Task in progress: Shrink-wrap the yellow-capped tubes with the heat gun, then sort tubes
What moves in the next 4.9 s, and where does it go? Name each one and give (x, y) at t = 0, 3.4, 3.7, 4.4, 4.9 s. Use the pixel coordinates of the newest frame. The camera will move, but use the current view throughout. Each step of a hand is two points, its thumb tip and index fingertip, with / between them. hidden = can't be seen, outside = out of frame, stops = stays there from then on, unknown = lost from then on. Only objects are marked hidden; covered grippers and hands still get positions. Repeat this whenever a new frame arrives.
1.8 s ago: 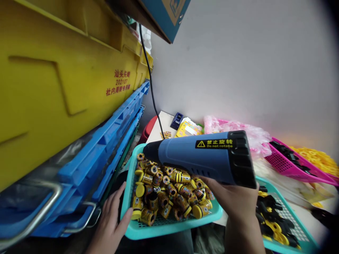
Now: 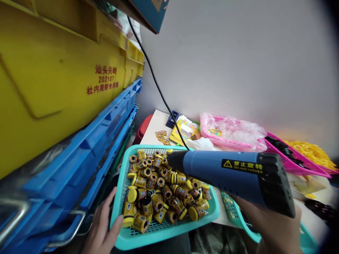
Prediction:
blue heat gun: (228, 174) (206, 119) (227, 134) (274, 168) (269, 164)
pile of yellow-capped tubes: (163, 190) (163, 190) (163, 188) (153, 178) (153, 179)
right hand: (232, 188)/(247, 198) (213, 130)/(223, 125) (236, 141)/(242, 137) (285, 185)/(298, 193) (277, 180)/(291, 191)

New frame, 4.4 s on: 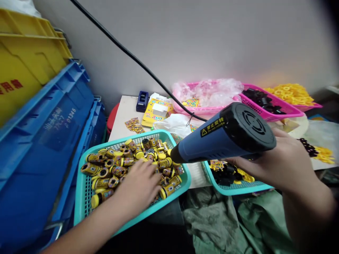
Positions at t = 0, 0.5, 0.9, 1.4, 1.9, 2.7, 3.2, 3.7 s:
blue heat gun: (222, 136) (218, 132) (234, 136) (214, 131) (166, 117) (157, 114) (158, 115) (157, 117)
pile of yellow-capped tubes: (130, 171) (129, 172) (136, 181) (136, 181) (132, 181) stops
left hand: (157, 190)/(160, 179) (163, 174)/(164, 166) (146, 152)/(151, 147) (135, 161)/(138, 146) (83, 209)/(80, 194) (90, 204)/(78, 187) unknown
right hand: (228, 154)/(245, 155) (221, 150)/(239, 156) (231, 152)/(258, 165) (214, 151)/(232, 156) (174, 136)/(192, 128) (164, 132)/(182, 123) stops

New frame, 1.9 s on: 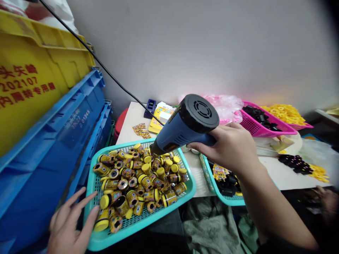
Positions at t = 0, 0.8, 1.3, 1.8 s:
blue heat gun: (183, 126) (175, 122) (176, 123) (175, 125)
left hand: (94, 208)/(96, 191) (100, 204)/(92, 186) unknown
right hand: (190, 143)/(204, 137) (181, 138)/(198, 131) stops

